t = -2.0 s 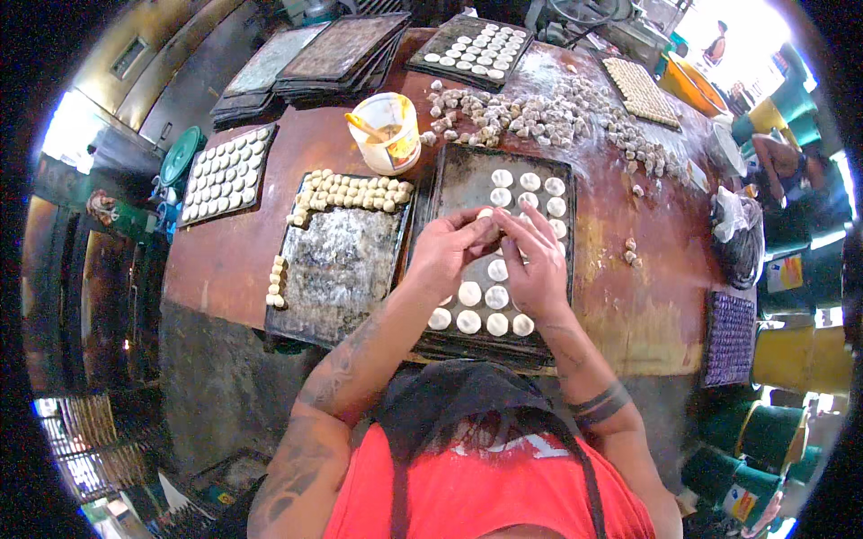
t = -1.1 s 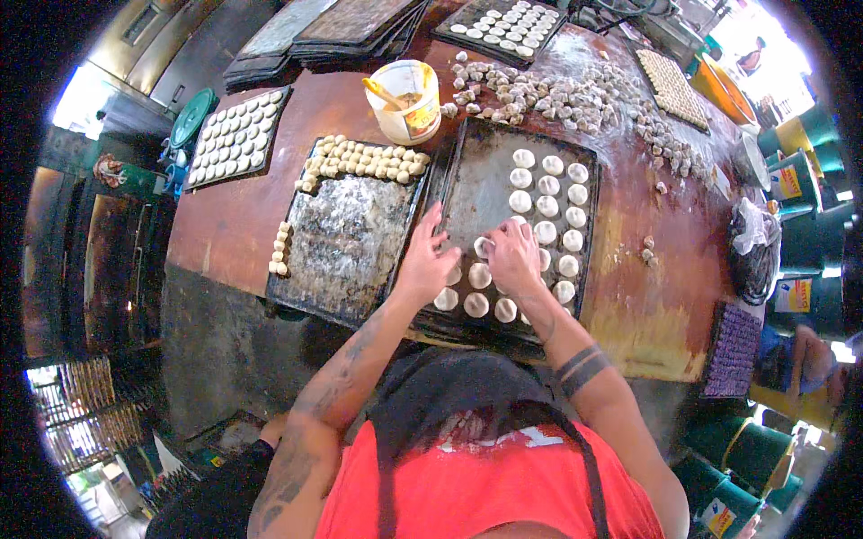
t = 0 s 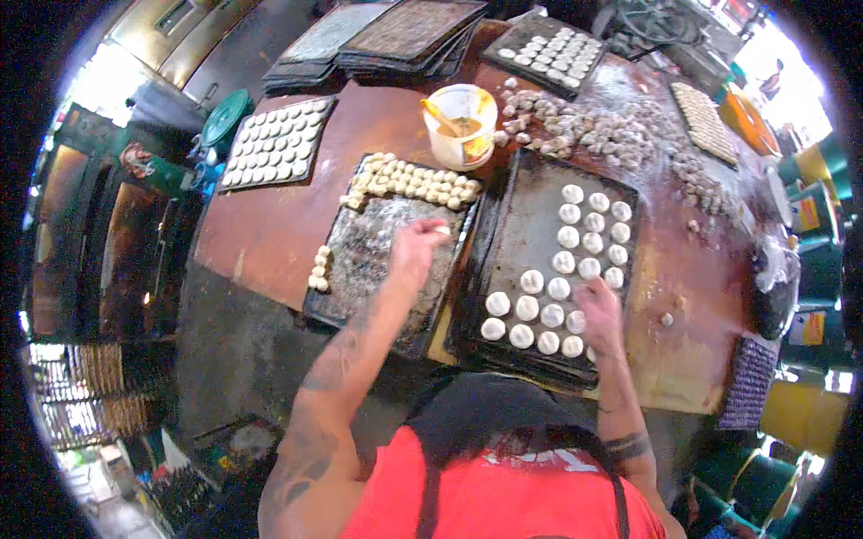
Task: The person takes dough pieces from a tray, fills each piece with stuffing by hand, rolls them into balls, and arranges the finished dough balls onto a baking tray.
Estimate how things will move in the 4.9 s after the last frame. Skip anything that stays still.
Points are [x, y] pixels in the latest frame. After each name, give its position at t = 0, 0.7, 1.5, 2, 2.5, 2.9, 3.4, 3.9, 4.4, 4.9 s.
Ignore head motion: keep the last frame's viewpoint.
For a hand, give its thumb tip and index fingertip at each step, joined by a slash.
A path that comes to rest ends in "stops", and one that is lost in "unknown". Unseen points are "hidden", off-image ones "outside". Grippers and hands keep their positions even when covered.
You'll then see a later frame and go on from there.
white dough ball: [441, 230] [533, 264] [553, 296] [512, 276] [505, 277] stops
white dough ball: hidden hidden hidden hidden [335, 249] [448, 242] [564, 273] [575, 250] [564, 293] [537, 253]
floured filling piece: [583, 286] [538, 278] hidden hidden hidden hidden hidden hidden hidden hidden
floured filling piece: [666, 319] [666, 319] [666, 319] [666, 319] [666, 319] [632, 306] [600, 364] hidden hidden hidden
left hand: [444, 234]/[441, 222] [534, 261]/[540, 244] [544, 293]/[555, 283] [489, 290]/[474, 255] [363, 254]/[361, 246] [443, 252]/[443, 237] [557, 274]/[557, 254] [566, 258]/[561, 239] [557, 292]/[554, 282] [502, 289]/[490, 262]
right hand: [576, 297]/[578, 284] [541, 268]/[543, 253] [523, 297]/[533, 282] [513, 275]/[516, 260] [636, 278]/[643, 265] [622, 300]/[629, 288] [564, 285]/[572, 256] [577, 263]/[581, 249] [540, 303]/[555, 281] [532, 267]/[543, 240]

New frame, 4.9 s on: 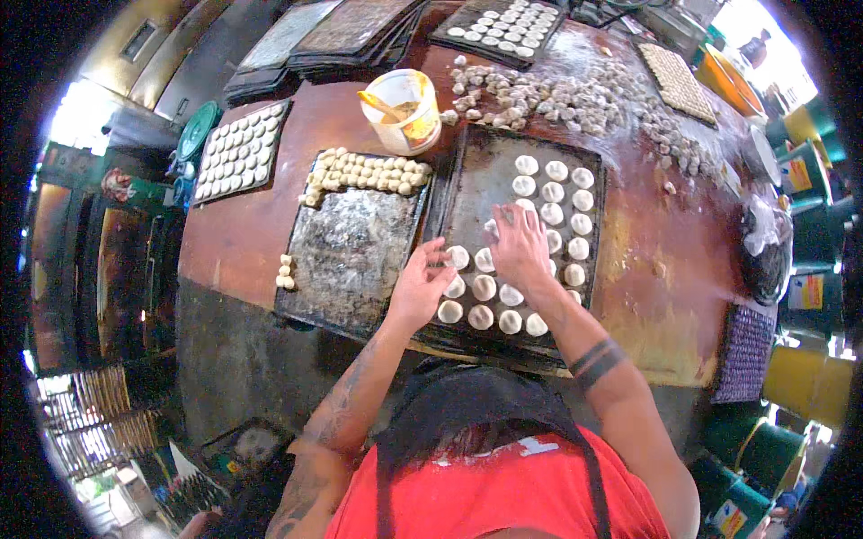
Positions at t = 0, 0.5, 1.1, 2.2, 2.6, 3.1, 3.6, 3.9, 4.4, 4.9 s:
white dough ball: hidden [273, 254] [496, 251] [536, 258] [487, 232] [466, 222] stops
white dough ball: hidden hidden hidden hidden hidden hidden hidden hidden [285, 273] [382, 231]
handful of floured filling pieces: hidden hidden hidden hidden hidden hidden [569, 98] [567, 102] [653, 257] [634, 296]
left hand: [458, 267]/[446, 240] [317, 237]/[309, 231] [505, 254]/[505, 245] [537, 253]/[542, 245] [475, 242]/[474, 221] [402, 261]/[399, 245] [386, 317]/[379, 308] [383, 313]/[343, 287] [296, 280]/[289, 276] [382, 234]/[382, 226]
right hand: [492, 242]/[501, 213] [684, 277]/[689, 261] [508, 267]/[505, 252] [517, 270]/[519, 238] [485, 240]/[493, 224] [445, 270]/[457, 226] [545, 91]/[549, 79] [552, 102]/[557, 91] [658, 241]/[661, 230] [644, 279]/[654, 277]

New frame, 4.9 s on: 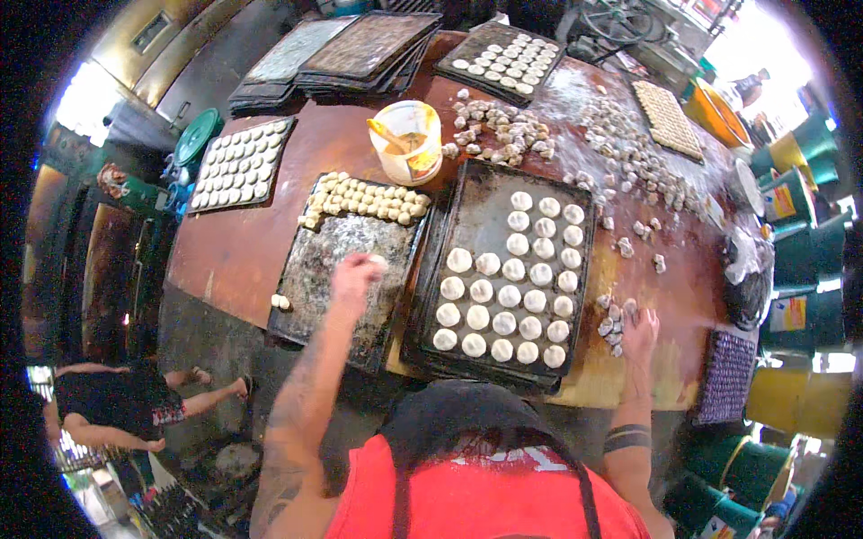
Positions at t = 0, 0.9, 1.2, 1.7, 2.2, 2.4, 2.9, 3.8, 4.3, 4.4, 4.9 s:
white dough ball: [376, 261] [500, 284] [507, 279] [513, 258] [517, 290] [503, 277] [490, 236] stops
white dough ball: hidden hidden hidden hidden hidden hidden [286, 299] [366, 276] [484, 284] [485, 285] [521, 276]
floured filling piece: [631, 309] [508, 290] [507, 289] hidden hidden hidden hidden hidden hidden hidden hidden
floured filling piece: hidden hidden hidden hidden hidden hidden hidden [553, 280] [492, 285] [489, 287] hidden
left hand: [376, 264]/[375, 256] [501, 289]/[504, 279] [506, 282]/[509, 269] [501, 262]/[504, 250] [514, 281]/[521, 275] [498, 281]/[499, 274] [433, 285]/[427, 261] [357, 280]/[357, 275] [486, 283]/[486, 269] [490, 286]/[488, 271] [504, 273]/[502, 257]
right hand: [625, 311]/[635, 308] [513, 298]/[513, 284] [514, 291]/[513, 283] [517, 274]/[517, 260] [496, 300]/[501, 279] [490, 290]/[497, 269] [487, 250]/[501, 225] [551, 282]/[556, 269] [494, 290]/[490, 272] [497, 294]/[494, 266] [526, 272]/[530, 258]

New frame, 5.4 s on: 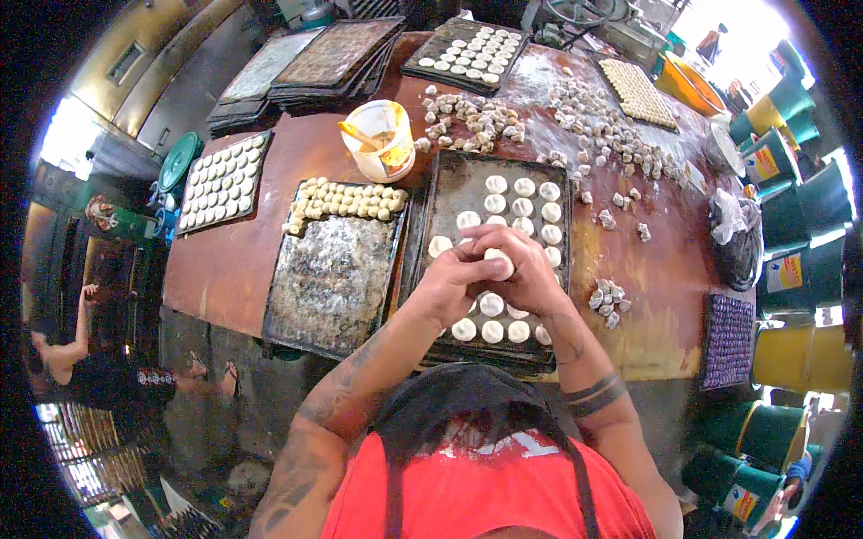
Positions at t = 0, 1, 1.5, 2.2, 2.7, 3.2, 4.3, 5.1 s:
white dough ball: [498, 264] [434, 228] [440, 221] stops
white dough ball: hidden hidden [303, 207] [419, 280] [455, 298] [468, 295] [525, 252] [475, 246]
floured filling piece: hidden hidden [533, 275] [578, 288] [572, 320] stops
floured filling piece: hidden hidden hidden hidden [618, 290] [613, 288] [530, 258] hidden
left hand: [501, 263]/[504, 252] [355, 241]/[350, 231] [322, 217]/[315, 210] [425, 281]/[421, 272] [456, 295]/[455, 285] [469, 293]/[470, 282] [512, 261]/[513, 246] [477, 254]/[475, 242]
right hand: [480, 273]/[481, 249] [433, 252]/[444, 219] [548, 281]/[547, 265] [579, 287]/[582, 275] [613, 298]/[615, 285] [611, 287]/[612, 274] [534, 258]/[532, 237] [469, 266]/[479, 242]

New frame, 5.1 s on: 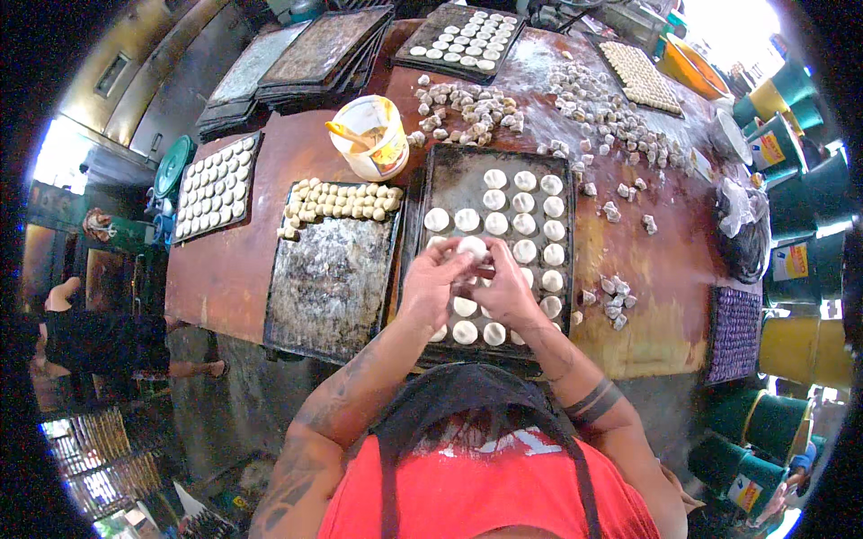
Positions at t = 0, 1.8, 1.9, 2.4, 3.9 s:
white dough ball: [472, 249] [466, 194] stops
white dough ball: hidden [467, 262] [470, 265] [479, 242] [441, 194]
floured filling piece: [588, 298] [475, 279] [473, 280] hidden hidden
left hand: [474, 256]/[472, 243] [466, 263]/[470, 249] [466, 266]/[466, 247] [472, 254]/[468, 235] [444, 276]/[444, 263]
right hand: [467, 269]/[476, 244] [479, 277]/[471, 255] [476, 282]/[476, 254] [488, 243]/[490, 228] [512, 195]/[507, 176]

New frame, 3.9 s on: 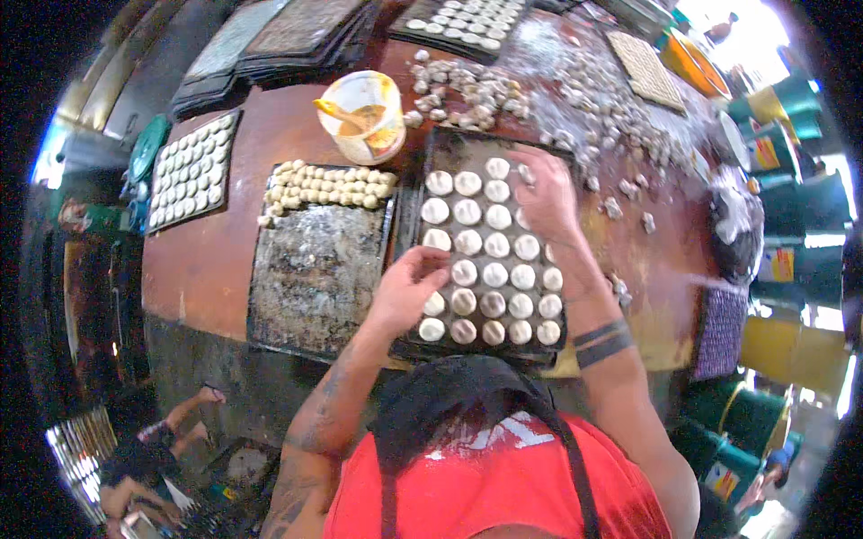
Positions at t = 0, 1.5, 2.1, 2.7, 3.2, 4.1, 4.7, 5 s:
white dough ball: hidden [523, 286] [518, 256] [527, 242] [477, 151] [467, 159] stops
white dough ball: hidden hidden hidden hidden [270, 208] [260, 219] [460, 259] [486, 287]
floured filling piece: [526, 174] [519, 289] hidden hidden hidden hidden hidden hidden
floured filling piece: hidden hidden hidden hidden hidden [592, 201] [467, 252] [483, 270]
left hand: [443, 273]/[442, 259] [507, 283]/[508, 266] [502, 259]/[501, 236] [505, 251]/[509, 233] [451, 232]/[429, 193] [263, 225]/[255, 219] [455, 253]/[448, 229] [474, 258]/[470, 242]
right hand: [517, 188]/[512, 167] [529, 296]/[529, 273] [518, 258]/[521, 245] [489, 249]/[504, 234] [483, 163]/[482, 144] [598, 217]/[598, 195] [481, 254]/[479, 232] [485, 276]/[483, 256]

